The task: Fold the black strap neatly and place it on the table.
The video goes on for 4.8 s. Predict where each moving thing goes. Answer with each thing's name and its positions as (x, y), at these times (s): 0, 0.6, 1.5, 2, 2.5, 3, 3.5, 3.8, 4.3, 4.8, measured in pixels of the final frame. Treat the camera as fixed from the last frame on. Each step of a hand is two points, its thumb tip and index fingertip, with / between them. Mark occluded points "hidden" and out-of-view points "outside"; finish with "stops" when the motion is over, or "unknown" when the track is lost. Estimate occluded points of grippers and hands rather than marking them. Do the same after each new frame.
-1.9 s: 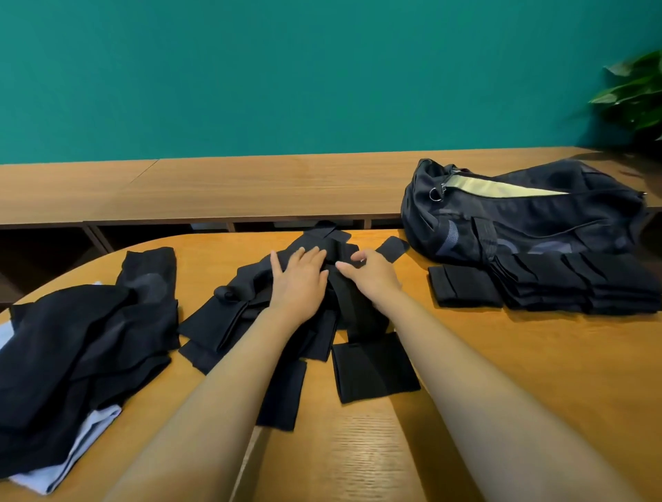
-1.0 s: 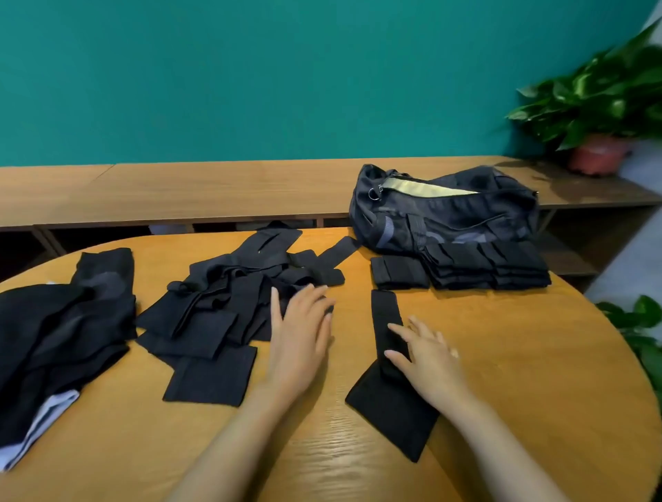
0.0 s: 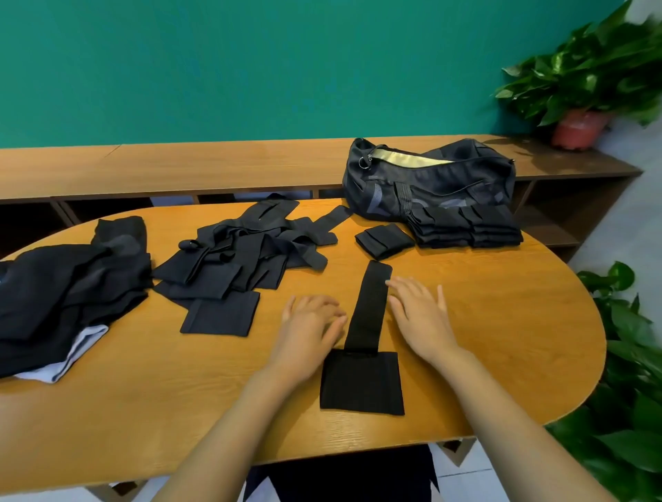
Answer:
black strap with wide cuff: (363, 362) (361, 366) (363, 362) (361, 367) (359, 364) (359, 361) (358, 360) (359, 360) (360, 357) (360, 345)
left hand: (343, 312)/(348, 308) (370, 287)/(374, 267) (344, 379)/(342, 344) (354, 407)/(354, 380) (353, 396)/(356, 385) (355, 382)/(348, 374) (356, 378)/(349, 368) (357, 376)/(347, 360) (355, 369)/(345, 360) (338, 360)/(320, 329)
right hand: (393, 293)/(386, 276) (384, 251)/(373, 229) (378, 367)/(386, 326) (379, 415)/(370, 381) (372, 399)/(366, 388) (366, 383)/(370, 381) (367, 377)/(372, 375) (366, 368)/(374, 370) (381, 371)/(375, 354) (384, 358)/(398, 332)

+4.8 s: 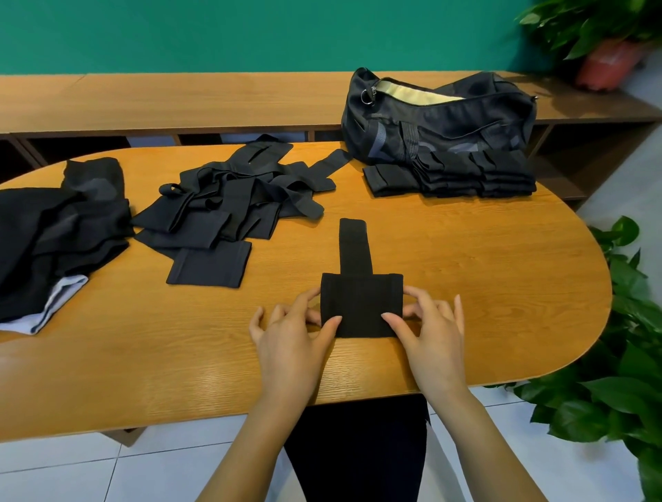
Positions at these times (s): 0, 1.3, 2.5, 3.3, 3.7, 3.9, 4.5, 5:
black strap with wide cuff: (360, 297) (352, 300) (353, 304) (354, 306) (353, 292) (349, 281) (344, 286) (343, 289)
left hand: (336, 312)/(317, 281) (357, 332)/(350, 319) (353, 318)/(347, 309) (356, 314)/(348, 303) (343, 301)/(336, 278) (336, 288)/(303, 246) (352, 324)/(341, 298) (343, 309)/(342, 312)
right hand: (385, 310)/(400, 284) (367, 320)/(359, 323) (357, 323)/(362, 308) (360, 322)/(364, 300) (367, 297)/(386, 252) (370, 296)/(405, 240) (352, 317)/(348, 293) (351, 322)/(349, 308)

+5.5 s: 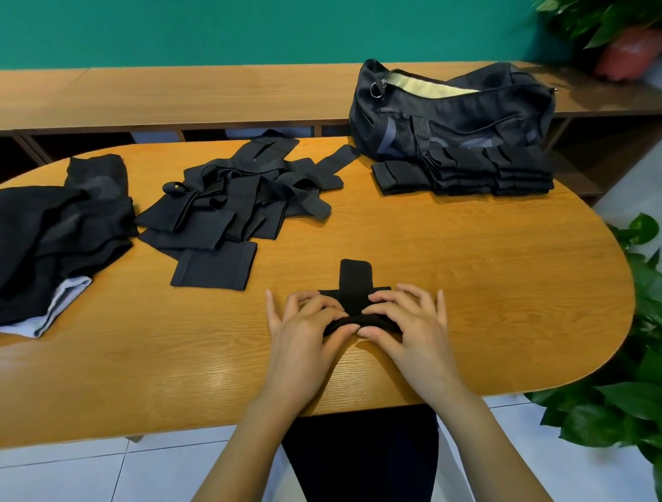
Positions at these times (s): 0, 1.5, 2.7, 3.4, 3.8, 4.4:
black strap with wide cuff: (356, 303) (360, 309) (356, 263) (397, 155) (399, 160) (388, 170)
left hand: (357, 322)/(352, 316) (357, 315)/(342, 315) (341, 281)/(340, 265) (330, 212)/(318, 196) (326, 213)/(317, 200) (324, 216)/(317, 202)
right hand: (364, 323)/(359, 312) (361, 323)/(369, 294) (369, 283)/(373, 254) (391, 194)/(403, 174) (395, 183)/(404, 183) (387, 181)/(385, 164)

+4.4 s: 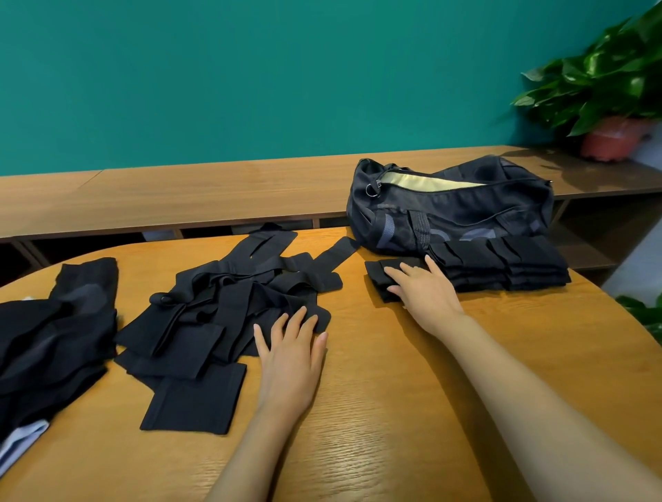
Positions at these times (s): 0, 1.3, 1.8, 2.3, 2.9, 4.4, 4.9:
black strap with wide cuff: (197, 397) (218, 394) (309, 410) (303, 406) (300, 403) (371, 431) (386, 473)
left hand: (321, 331)/(314, 309) (203, 365)/(195, 333) (187, 366)/(196, 344) (232, 310)/(237, 293) (244, 294)/(249, 272) (351, 451)/(351, 414) outside/(362, 462)
right hand: (388, 282)/(385, 262) (233, 405)/(218, 371) (311, 393)/(329, 403) (256, 311)/(270, 286) (255, 291)/(284, 292) (380, 430)/(383, 383) (409, 452)/(399, 407)

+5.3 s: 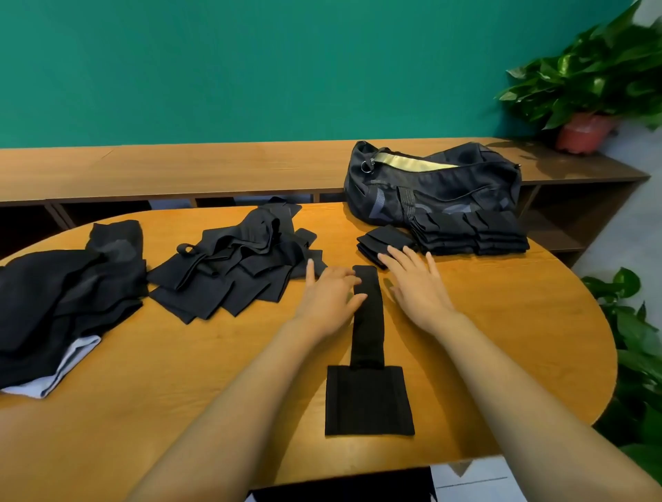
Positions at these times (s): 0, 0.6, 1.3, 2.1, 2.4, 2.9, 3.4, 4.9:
black strap with wide cuff: (368, 381) (366, 395) (366, 373) (363, 372) (363, 371) (364, 373) (363, 372) (358, 350)
folded black strap: (372, 257) (371, 245) (394, 257) stops
left hand: (364, 289)/(362, 274) (367, 304)/(365, 281) (357, 325)/(359, 305) (353, 402)/(355, 395) (363, 408)/(360, 399) (358, 392)/(351, 388) (358, 392)/(352, 374) (333, 350)/(316, 328)
right hand: (392, 282)/(381, 247) (376, 255)/(366, 238) (384, 343)/(381, 319) (373, 424)/(366, 394) (380, 405)/(369, 398) (376, 405)/(372, 383) (377, 386)/(370, 379) (381, 372)/(388, 359)

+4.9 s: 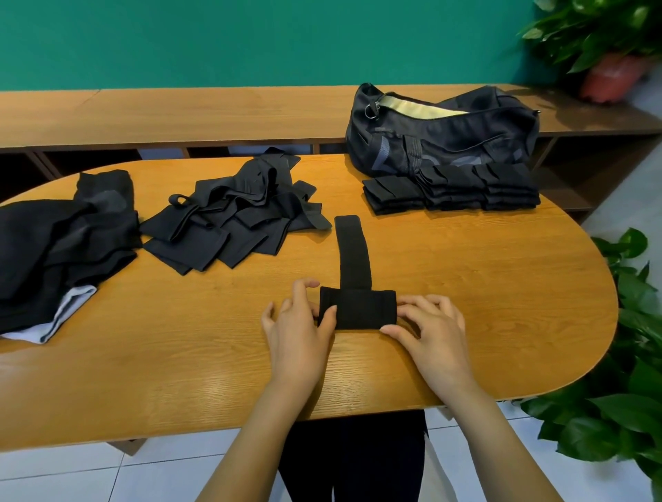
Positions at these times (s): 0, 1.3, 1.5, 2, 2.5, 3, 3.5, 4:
left hand: (331, 301)/(315, 279) (355, 327)/(353, 322) (356, 323)/(352, 320) (357, 322)/(352, 319) (358, 320)/(353, 314) (357, 312)/(346, 306) (357, 312)/(345, 304) (351, 299)/(332, 312)
right hand: (380, 321)/(387, 310) (364, 340)/(361, 316) (367, 328)/(360, 322) (359, 329)/(365, 326) (365, 336)/(367, 314) (371, 320)/(372, 312) (372, 307)/(378, 296) (373, 310)/(378, 309)

